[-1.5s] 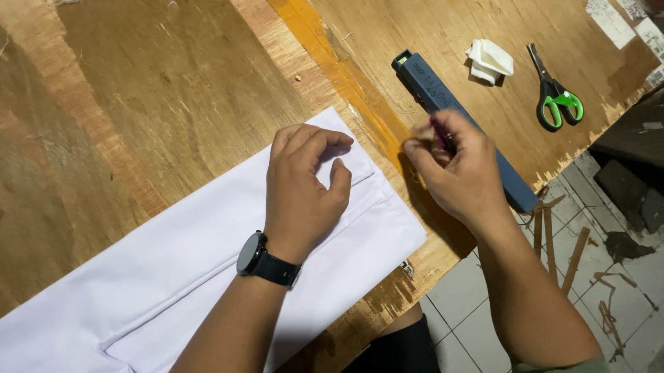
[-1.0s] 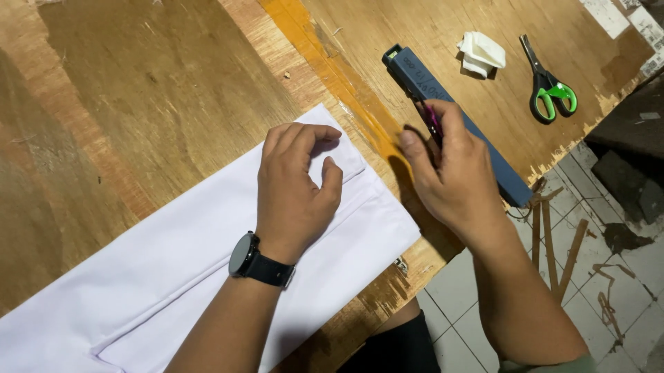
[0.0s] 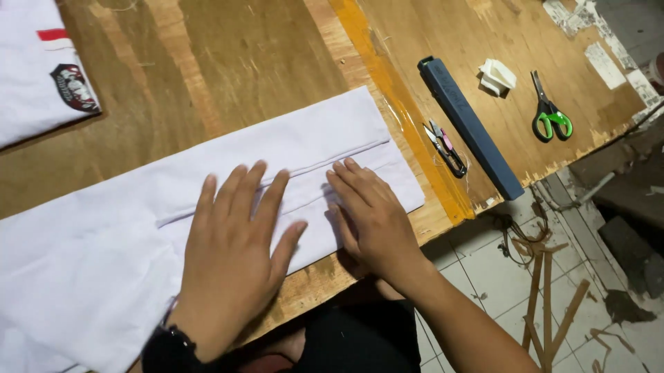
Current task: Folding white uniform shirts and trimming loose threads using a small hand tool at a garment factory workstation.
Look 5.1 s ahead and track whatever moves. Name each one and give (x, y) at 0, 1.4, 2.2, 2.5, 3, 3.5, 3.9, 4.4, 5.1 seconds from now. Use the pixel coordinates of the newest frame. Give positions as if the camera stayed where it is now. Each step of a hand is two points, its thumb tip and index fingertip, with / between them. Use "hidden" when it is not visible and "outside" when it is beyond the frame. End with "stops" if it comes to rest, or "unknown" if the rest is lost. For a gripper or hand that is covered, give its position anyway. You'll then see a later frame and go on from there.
white uniform shirt: (187, 228) (191, 221) (214, 201) (211, 200) (213, 196) (216, 194) (215, 196) (221, 191) (218, 184)
left hand: (302, 218)/(284, 175) (326, 158)/(327, 151) (325, 148)/(325, 148) (323, 146)/(324, 148) (321, 145)/(324, 146) (326, 148)/(325, 150) (325, 147)/(325, 150) (334, 155)/(328, 140) (327, 147)/(326, 141)
right hand: (330, 210)/(327, 178) (339, 151)/(339, 150) (337, 143)/(341, 149) (341, 148)/(338, 144) (338, 153)/(335, 148) (333, 154)/(335, 147) (331, 158)/(331, 148) (332, 151)/(333, 146) (391, 107)/(393, 108)

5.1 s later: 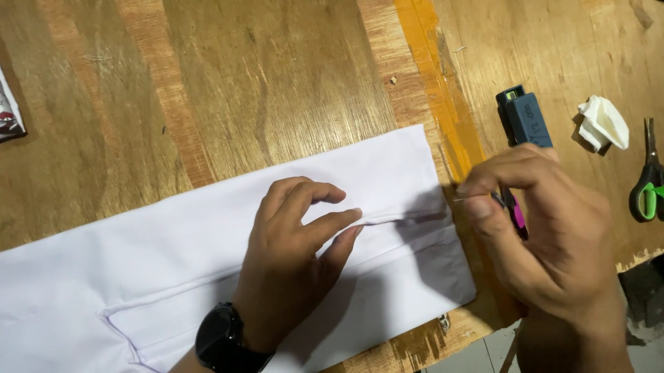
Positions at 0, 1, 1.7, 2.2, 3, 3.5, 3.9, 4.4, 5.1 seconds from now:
white uniform shirt: (192, 285) (176, 297) (140, 333) (144, 314) (152, 296) (150, 301) (155, 302) (133, 336) outside
left hand: (356, 226)/(356, 217) (345, 255)/(348, 220) (152, 343)/(104, 261) (157, 333)/(110, 251) (361, 172)/(359, 164) (358, 172)/(356, 169) (360, 169)/(356, 139) (70, 327)/(62, 251) outside
right hand: (468, 200)/(468, 199) (430, 231)/(402, 209) (260, 264)/(284, 184) (389, 171)/(417, 118) (386, 174)/(380, 142) (379, 173)/(383, 170) (420, 111)/(432, 111) (330, 215)/(338, 137) outside

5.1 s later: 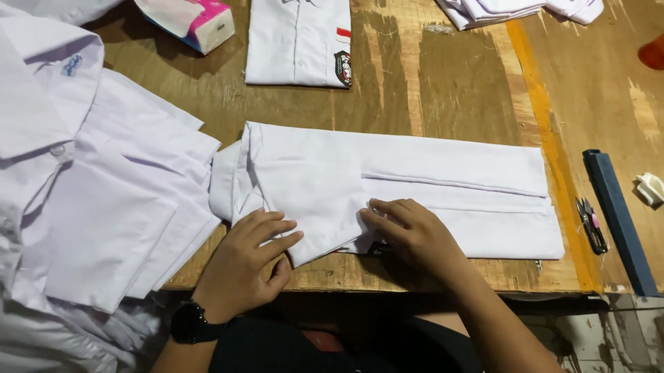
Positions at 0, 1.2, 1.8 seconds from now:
left hand: (285, 256)/(301, 237) (282, 164)/(267, 135) (316, 184)/(313, 153)
right hand: (378, 227)/(365, 212) (356, 159)/(376, 127) (322, 197)/(320, 159)

